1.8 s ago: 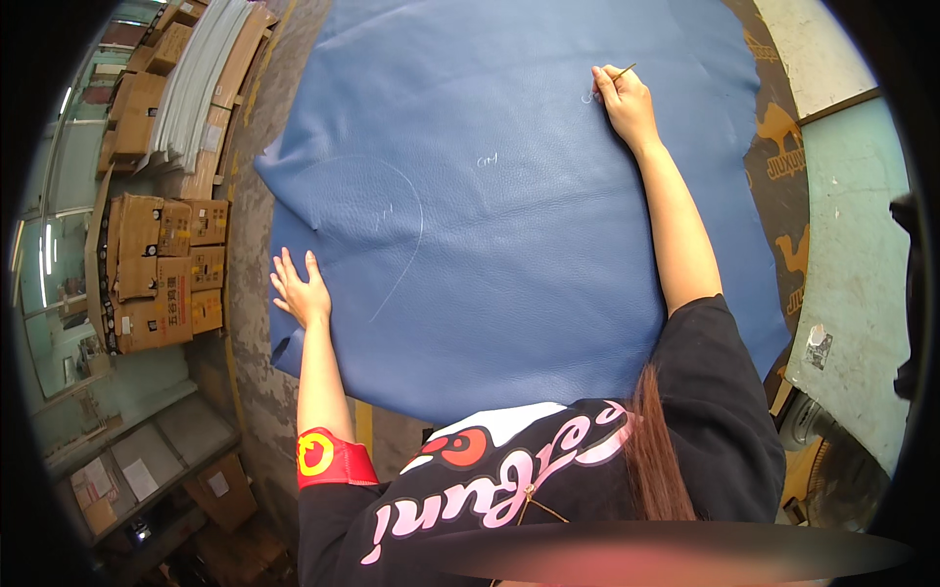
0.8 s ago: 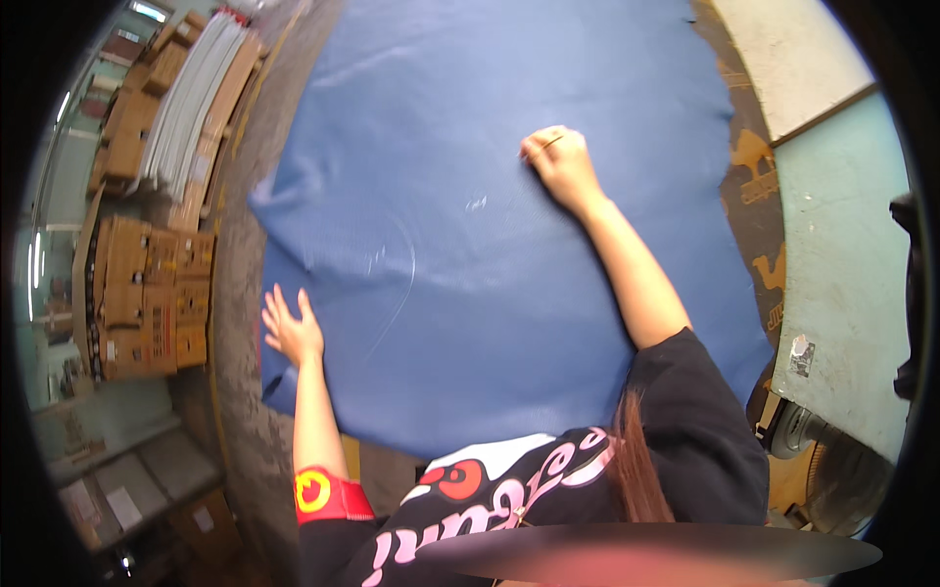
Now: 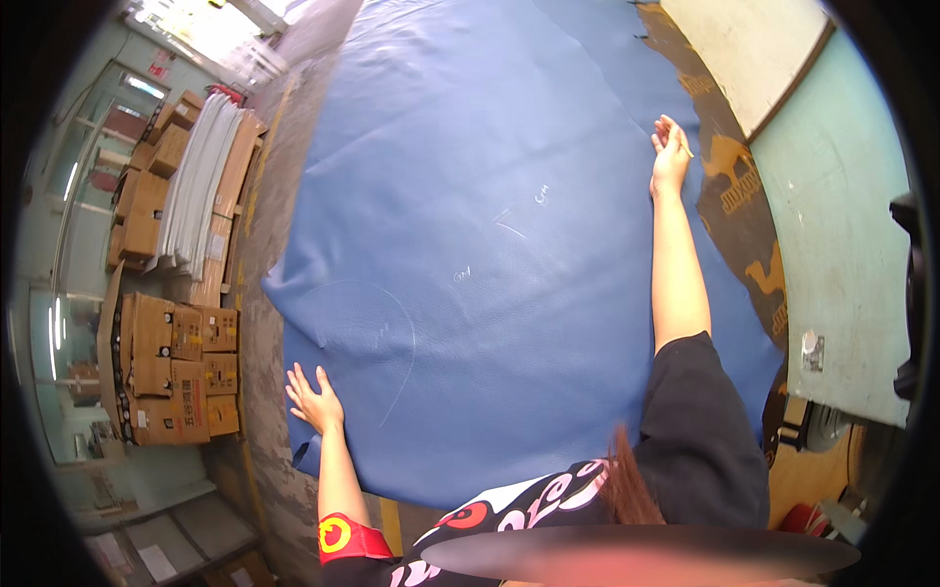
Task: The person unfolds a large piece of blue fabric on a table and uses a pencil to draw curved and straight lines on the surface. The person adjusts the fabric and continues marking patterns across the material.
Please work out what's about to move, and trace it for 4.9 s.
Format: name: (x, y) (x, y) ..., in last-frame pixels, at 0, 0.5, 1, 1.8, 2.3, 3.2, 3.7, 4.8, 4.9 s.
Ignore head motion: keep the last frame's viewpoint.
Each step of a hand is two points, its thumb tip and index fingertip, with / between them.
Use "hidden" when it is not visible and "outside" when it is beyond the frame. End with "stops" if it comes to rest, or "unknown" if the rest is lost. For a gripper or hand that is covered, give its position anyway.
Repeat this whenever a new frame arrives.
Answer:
thin gold marking pen: (677, 139) (764, 284) (694, 209) (674, 191) (738, 305) (678, 254) (612, 298) (597, 294) (608, 295)
right hand: (671, 124)/(659, 116) (757, 270)/(751, 264) (681, 205)/(678, 205) (663, 195)/(660, 193) (721, 300)/(718, 304) (668, 250)/(658, 249) (592, 297)/(590, 298) (584, 296)/(587, 300) (599, 297)/(599, 300)

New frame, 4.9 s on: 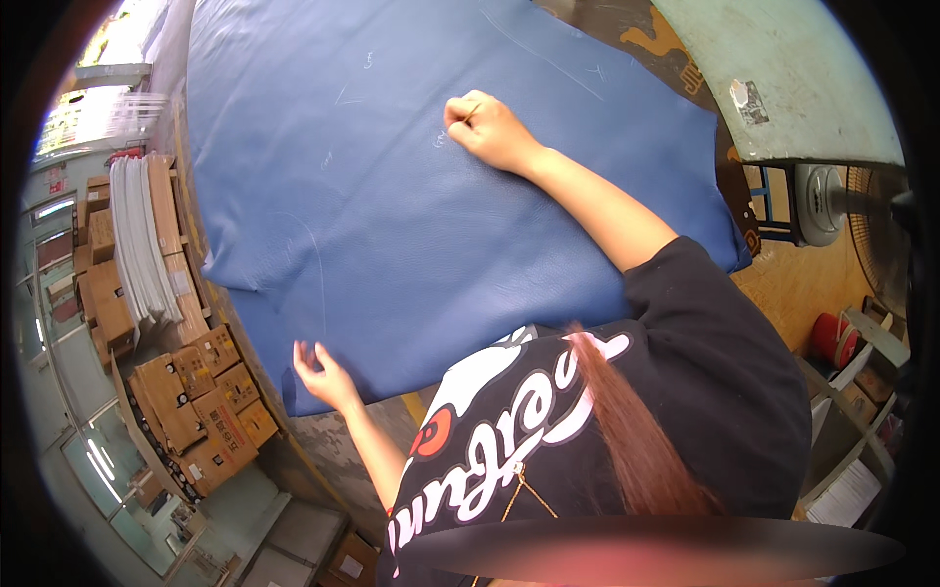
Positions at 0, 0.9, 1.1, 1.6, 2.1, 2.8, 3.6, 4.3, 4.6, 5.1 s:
large blue leather sheet: (408, 169) (408, 169) (408, 169) (408, 169) (403, 231) (410, 235) (419, 241) (420, 228) stops
thin gold marking pen: (468, 114) (607, 137) (628, 147) (579, 132) (419, 185) (316, 222) (454, 307) (518, 258) (528, 206) (516, 236)
left hand: (314, 343)/(299, 337) (568, 578)/(585, 571) (529, 446)/(585, 384) (324, 309)/(323, 298) (313, 250)/(282, 236) unknown
right hand: (459, 120)/(463, 124) (595, 132)/(587, 135) (612, 141)/(598, 143) (561, 126)/(548, 129) (410, 196)/(394, 172) (304, 231)/(315, 226) (445, 303)/(436, 299) (501, 253)/(494, 254) (511, 208)/(513, 205) (497, 238)/(500, 237)

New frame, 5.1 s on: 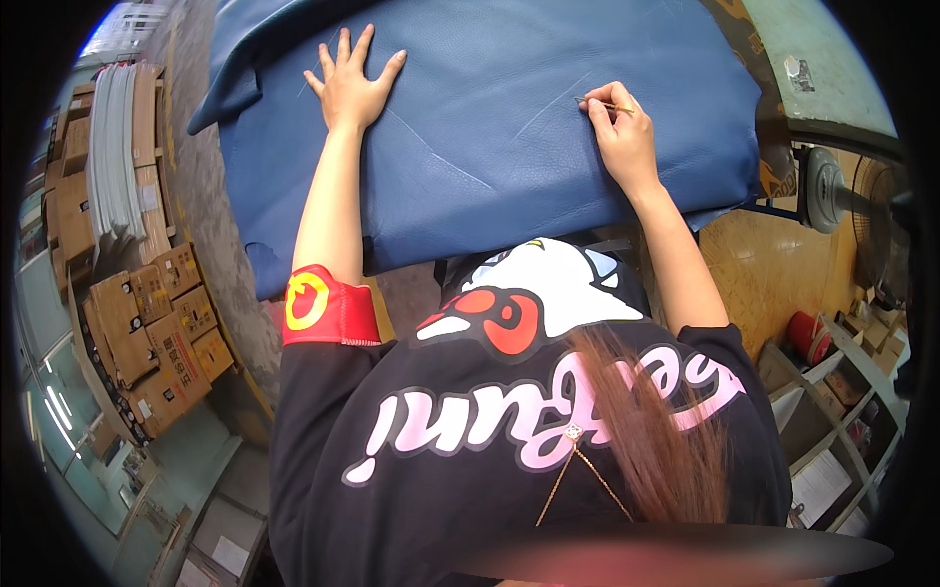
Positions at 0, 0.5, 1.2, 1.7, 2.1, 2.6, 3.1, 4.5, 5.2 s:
large blue leather sheet: (492, 88) (492, 88) (484, 73) (481, 88) (473, 90) (484, 71) stops
thin gold marking pen: (607, 106) (517, 114) (619, 42) (589, 64) (561, 87) (614, 43) (655, 14) (726, 63) (704, 84)
left hand: (406, 59)/(369, 27) (412, 58)/(374, 25) (408, 57)/(373, 26) (377, 3)/outside (370, 106)/(339, 85) (357, 109)/(327, 87) unknown
right hand: (587, 103)/(586, 106) (504, 120)/(503, 123) (597, 41)/(599, 18) outside (538, 81)/(527, 93) (533, 94)/(537, 98) (641, 1)/(627, 4) (710, 52)/(702, 59) (705, 72)/(680, 58)

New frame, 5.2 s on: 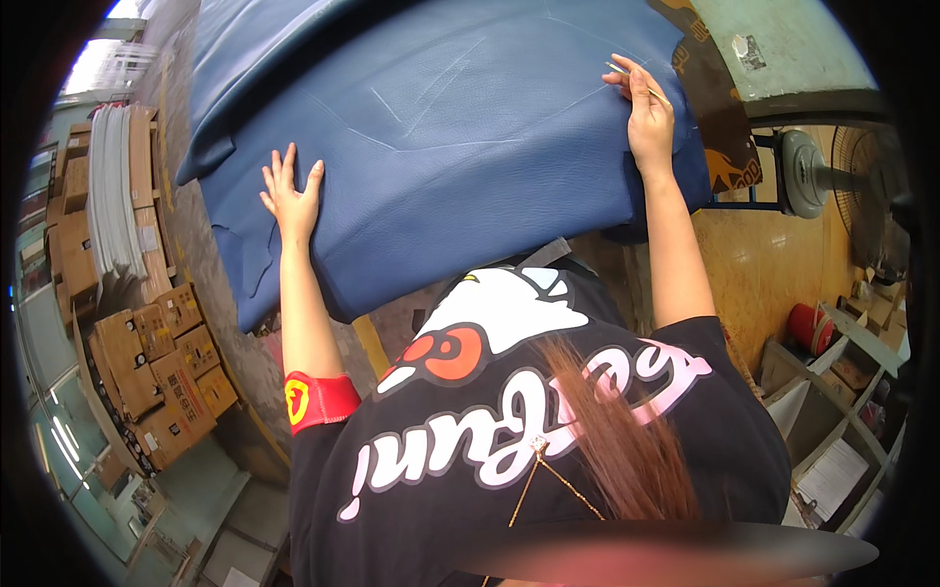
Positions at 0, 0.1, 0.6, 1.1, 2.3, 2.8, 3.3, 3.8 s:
thin gold marking pen: (639, 84) (621, 81) (576, 183) (587, 178) (598, 79) (582, 86) (607, 71) (542, 12)
left hand: (317, 166)/(291, 146) (313, 185)/(290, 165) (315, 282)/(283, 275) (281, 273)/(272, 257) (274, 229)/(286, 215) (276, 227)/(285, 215) (273, 223)/(282, 213) (303, 210)/(295, 217)
right hand: (635, 72)/(612, 63) (613, 68)/(592, 65) (558, 175)/(557, 174) (570, 172)/(568, 171) (573, 78)/(566, 82) (556, 88)/(553, 91) (587, 70)/(586, 73) (530, 14)/outside

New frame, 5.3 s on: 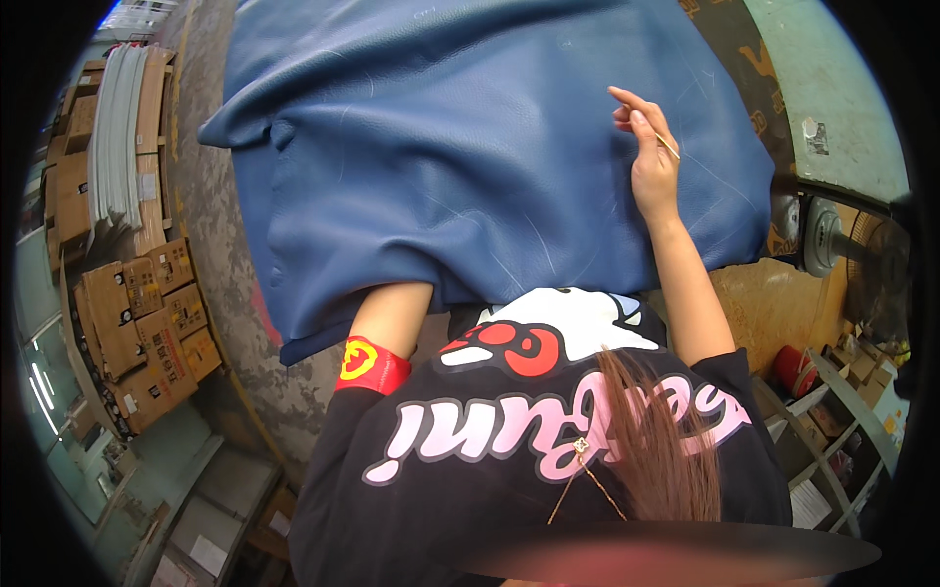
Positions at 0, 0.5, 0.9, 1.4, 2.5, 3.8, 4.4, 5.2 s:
large blue leather sheet: (492, 139) (486, 139) (437, 42) (462, 13) outside stops
thin gold marking pen: (656, 138) (599, 117) (543, 112) hidden hidden (362, 87) hidden hidden
left hand: (401, 187)/(418, 177) (395, 196)/(409, 186) (400, 195)/(410, 184) (446, 262)/(454, 250) (518, 407)/(518, 405) (351, 324)/(352, 323) (278, 272)/(283, 271) (236, 52)/(244, 54)
right hand: (633, 116)/(616, 96) (584, 113)/(577, 115) (538, 115)/(519, 90) (549, 157)/(536, 129) (571, 95)/(564, 72) (356, 98)/(363, 68) (381, 109)/(399, 79) outside

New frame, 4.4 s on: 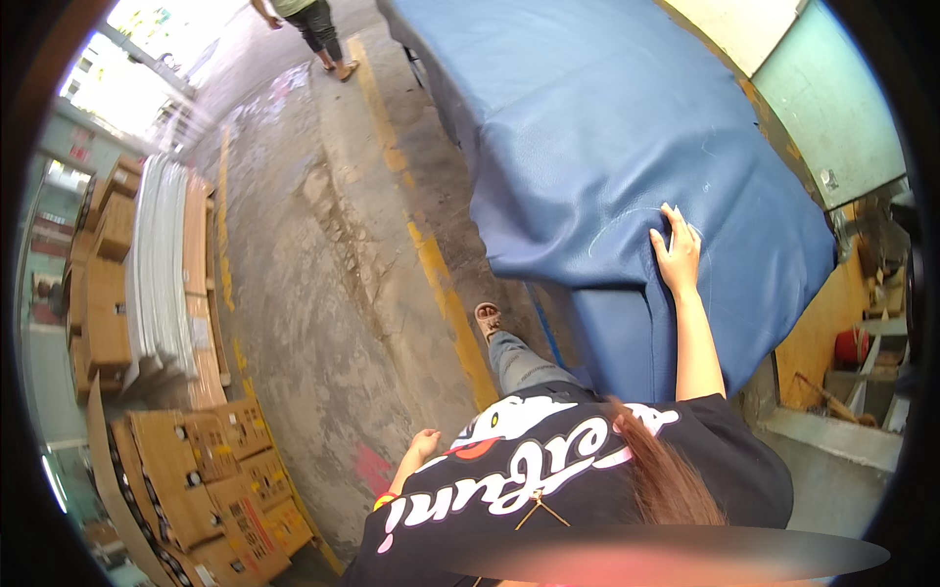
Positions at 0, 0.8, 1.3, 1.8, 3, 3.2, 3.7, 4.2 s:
left hand: (438, 430)/(437, 430) (362, 177)/(366, 182) (390, 11)/(395, 13) outside outside unknown
right hand: (653, 234)/(665, 210) (606, 107)/(621, 98) (633, 130)/(651, 128) (574, 67)/(590, 73) outside outside outside outside

